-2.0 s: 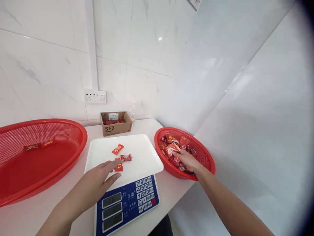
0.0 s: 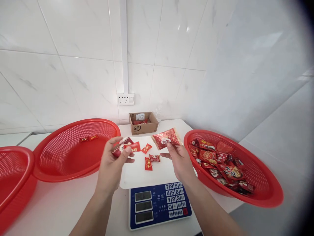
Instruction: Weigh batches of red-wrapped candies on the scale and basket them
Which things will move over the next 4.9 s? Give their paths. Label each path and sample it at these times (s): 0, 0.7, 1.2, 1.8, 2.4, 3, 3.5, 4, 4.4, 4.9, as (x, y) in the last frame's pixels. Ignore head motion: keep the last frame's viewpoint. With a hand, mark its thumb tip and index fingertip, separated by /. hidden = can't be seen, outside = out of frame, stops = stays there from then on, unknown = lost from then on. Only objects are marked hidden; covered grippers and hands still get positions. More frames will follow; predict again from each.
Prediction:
large red patterned snack packet: (166, 138) (132, 156) (134, 158) (152, 155) stops
dark red wrapped candy: (123, 146) (112, 147) (115, 148) (119, 148) (123, 150) (142, 160) (147, 162) (149, 167) (152, 167) (148, 170)
red candy with yellow lettering: (132, 147) (125, 147) (127, 148) (131, 150) (134, 151) (153, 163) (163, 179) (167, 179) (166, 179) (145, 157)
left hand: (131, 146)/(123, 139) (120, 146)/(113, 137) (123, 147)/(116, 138) (127, 149)/(121, 139) (131, 150)/(124, 140) (153, 163)/(150, 153) (149, 163)/(149, 157) (149, 170)/(154, 170) (155, 168)/(158, 168) (149, 157)/(148, 160)
right hand: (166, 143)/(162, 143) (141, 163)/(136, 164) (137, 163)/(135, 151) (163, 156)/(159, 148) (167, 160)/(160, 156) (161, 165)/(157, 161) (167, 179)/(170, 183) (172, 179)/(175, 184) (170, 179)/(173, 184) (167, 167)/(162, 166)

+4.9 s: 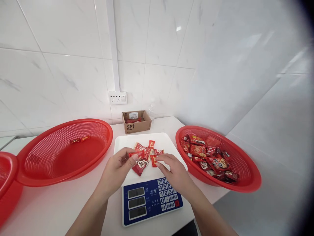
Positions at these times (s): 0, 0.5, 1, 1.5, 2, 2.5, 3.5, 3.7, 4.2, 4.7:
red candy with yellow lettering: (136, 155) (129, 151) (130, 152) (131, 152) (130, 153) (137, 158) (151, 174) (150, 180) (150, 192) (151, 181)
left hand: (139, 154)/(139, 158) (131, 150)/(131, 153) (131, 151)/(132, 154) (133, 151)/(133, 154) (133, 152)/(134, 155) (138, 159)/(140, 160) (148, 162)/(145, 179) (145, 167)/(144, 185) (142, 173)/(138, 196) (138, 171)/(145, 170)
right hand: (158, 163)/(154, 162) (157, 166)/(149, 162) (163, 158)/(157, 154) (159, 152)/(152, 147) (161, 151)/(153, 146) (155, 159)/(149, 151) (150, 175)/(154, 188) (151, 178)/(156, 196) (154, 192)/(157, 214) (160, 181)/(156, 183)

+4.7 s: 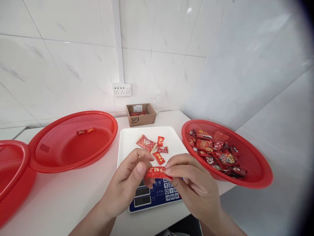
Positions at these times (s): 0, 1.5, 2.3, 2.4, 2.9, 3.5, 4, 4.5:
red candy with yellow lettering: (158, 173) (200, 144) hidden hidden hidden hidden hidden hidden
left hand: (145, 163)/(152, 162) (141, 149)/(138, 163) (147, 155)/(146, 164) stops
right hand: (168, 173)/(165, 175) (201, 148)/(193, 153) (163, 152)/(158, 148) (159, 155)/(155, 150) (150, 163)/(145, 159) (163, 144)/(157, 142) (164, 144)/(156, 143) (153, 148)/(146, 145)

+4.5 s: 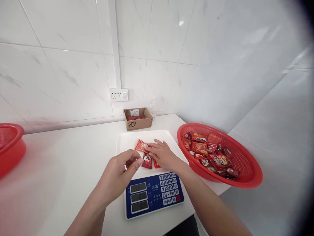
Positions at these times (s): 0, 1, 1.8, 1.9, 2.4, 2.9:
left hand: (142, 158)/(141, 166) (150, 173)/(156, 167) (149, 171)/(153, 166) stops
right hand: (150, 152)/(143, 149) (163, 155)/(157, 155) (157, 160)/(152, 158) (157, 158)/(152, 156) (162, 154)/(159, 154) (158, 156)/(155, 155)

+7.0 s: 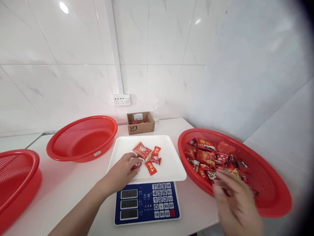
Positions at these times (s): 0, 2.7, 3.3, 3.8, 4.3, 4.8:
large red patterned snack packet: (142, 151) (142, 151) (146, 156) (127, 138) (111, 144) (93, 149)
left hand: (140, 168)/(144, 163) (107, 148)/(107, 151) (137, 162)/(151, 153) (128, 140)/(129, 141) (118, 140)/(120, 135) (151, 172)/(158, 173)
right hand: (212, 185)/(210, 173) (189, 169)/(188, 161) stops

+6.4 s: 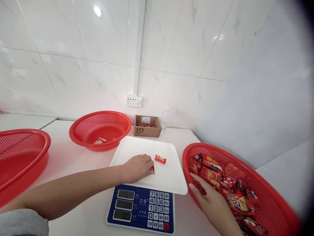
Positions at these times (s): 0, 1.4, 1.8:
small orange-red candy: (160, 159) (162, 160) (137, 138)
left hand: (154, 172)/(151, 169) (160, 169)/(167, 166) (133, 140)/(140, 141)

